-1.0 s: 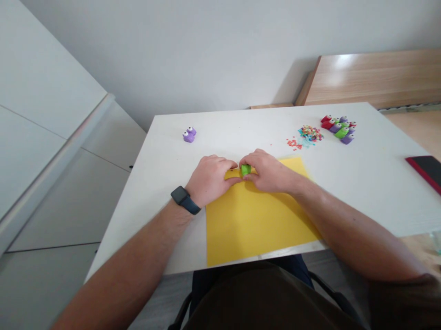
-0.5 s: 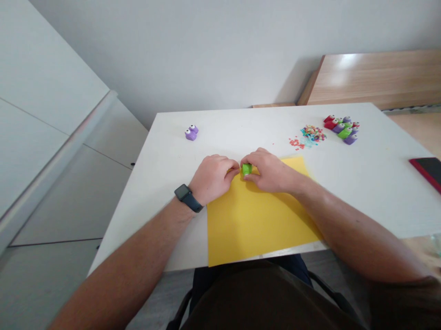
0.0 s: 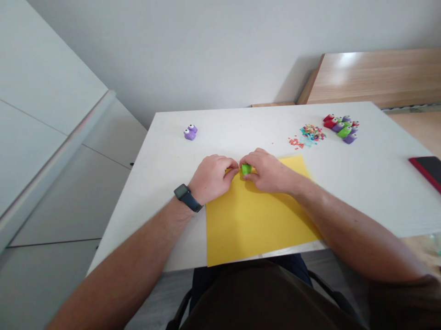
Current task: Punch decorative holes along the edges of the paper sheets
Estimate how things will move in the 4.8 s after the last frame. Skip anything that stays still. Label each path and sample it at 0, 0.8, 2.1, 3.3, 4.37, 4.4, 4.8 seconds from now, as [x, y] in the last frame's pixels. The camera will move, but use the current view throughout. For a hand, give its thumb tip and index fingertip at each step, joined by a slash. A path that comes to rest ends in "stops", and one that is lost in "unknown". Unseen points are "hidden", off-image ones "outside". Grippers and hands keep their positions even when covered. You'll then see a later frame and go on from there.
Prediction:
left hand: [237, 169]/[238, 171] [241, 178]/[239, 171] [242, 175]/[239, 170] [247, 178]/[240, 171] [249, 183]/[243, 167] [249, 183]/[243, 167] [242, 177]/[240, 168]

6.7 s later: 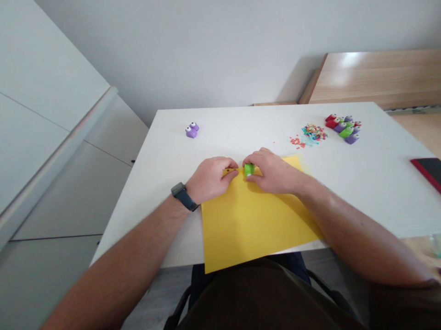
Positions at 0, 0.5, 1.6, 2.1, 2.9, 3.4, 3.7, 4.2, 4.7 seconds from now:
left hand: [236, 172]/[238, 172] [237, 172]/[238, 171] [251, 182]/[243, 167] [245, 179]/[241, 172] [239, 170]/[240, 172] [242, 176]/[241, 169] [248, 181]/[242, 168] [237, 173]/[239, 172] [238, 171]/[239, 172]

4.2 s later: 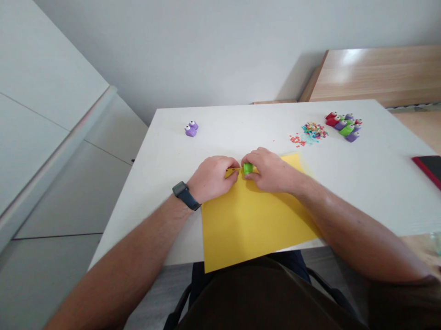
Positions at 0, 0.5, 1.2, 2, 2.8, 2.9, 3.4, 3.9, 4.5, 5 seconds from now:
green craft hole punch: [248, 169] [248, 169] [248, 170] [246, 170] [245, 170] [246, 171] [251, 166] [256, 167] [257, 169] [265, 154]
left hand: [237, 172]/[239, 171] [237, 170]/[239, 171] [246, 179]/[244, 165] [249, 177]/[244, 171] [249, 179]/[246, 169] [251, 182]/[247, 169] [244, 175]/[241, 165] [239, 175]/[238, 173] [237, 181]/[234, 180] [237, 182]/[233, 183]
right hand: [249, 176]/[244, 170] [248, 177]/[244, 170] [249, 176]/[244, 168] [249, 177]/[244, 171] [249, 176]/[243, 170] [249, 177]/[243, 171] [252, 175]/[247, 166] [256, 175]/[252, 169] [258, 178]/[253, 171] [263, 160]/[261, 152]

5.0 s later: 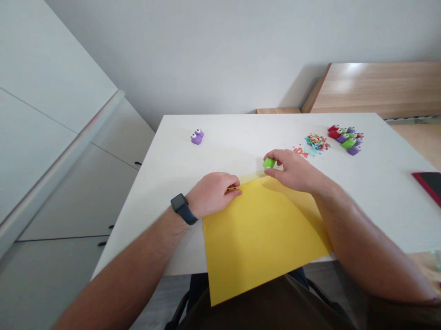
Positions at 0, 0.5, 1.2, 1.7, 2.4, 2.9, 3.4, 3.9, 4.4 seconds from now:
green craft hole punch: [269, 164] [269, 149] [269, 149] [297, 143] [276, 144] [299, 134] [316, 132] [298, 147] [319, 137]
yellow paper sheet: [260, 229] [260, 230] [258, 229] [258, 227] [256, 226] [256, 225] [256, 226] [256, 225] [254, 223]
pile of colorful paper confetti: [315, 143] [315, 143] [315, 143] [318, 142] [319, 140] [324, 139] [301, 151] [301, 151] [307, 140]
right hand: [267, 170]/[265, 163] [268, 156]/[266, 143] [269, 147]/[268, 151] [289, 135]/[291, 144] [279, 136]/[277, 143] [301, 126]/[299, 135] [321, 122]/[316, 131] [302, 138]/[302, 145] [323, 131]/[318, 138]

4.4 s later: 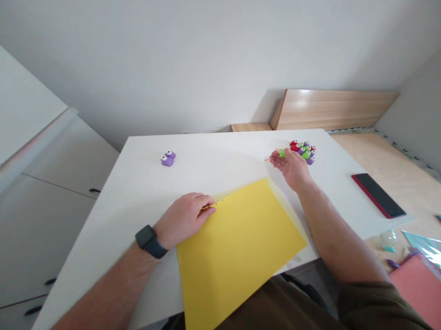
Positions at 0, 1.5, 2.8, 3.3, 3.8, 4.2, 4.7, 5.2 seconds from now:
green craft hole punch: [283, 153] [300, 152] hidden [303, 153] [302, 150] [301, 147] [257, 168] [234, 184]
yellow paper sheet: [234, 242] [234, 242] [234, 240] [233, 240] [235, 239] [236, 238] [236, 231] [239, 233]
left hand: [214, 208]/[214, 210] [214, 208]/[214, 209] [213, 206]/[212, 207] [213, 206]/[212, 207] [214, 206]/[213, 207] [214, 205]/[213, 207] [215, 198]/[215, 200] [219, 196]/[220, 197]

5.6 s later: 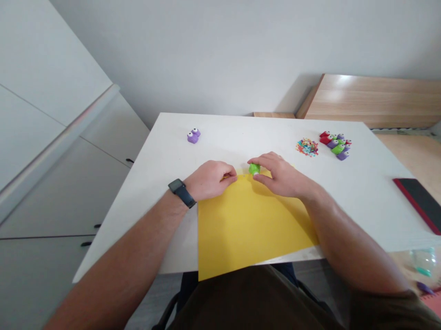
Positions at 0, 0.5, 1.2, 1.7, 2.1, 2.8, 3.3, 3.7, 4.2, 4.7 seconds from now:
left hand: [236, 178]/[235, 180] [236, 178]/[235, 181] [236, 178]/[236, 181] [236, 178]/[236, 180] [236, 179]/[236, 181] [237, 178]/[236, 180] [236, 178]/[235, 180] [238, 178]/[236, 178] [256, 190]/[250, 169] [256, 189]/[250, 175]
right hand: [256, 177]/[248, 165] [254, 179]/[245, 167] [252, 183]/[246, 173] [251, 184]/[245, 173] [251, 184]/[246, 175] [250, 183]/[246, 175] [250, 183]/[246, 177] [251, 183]/[246, 176] [253, 183]/[248, 178] [253, 184]/[249, 179]

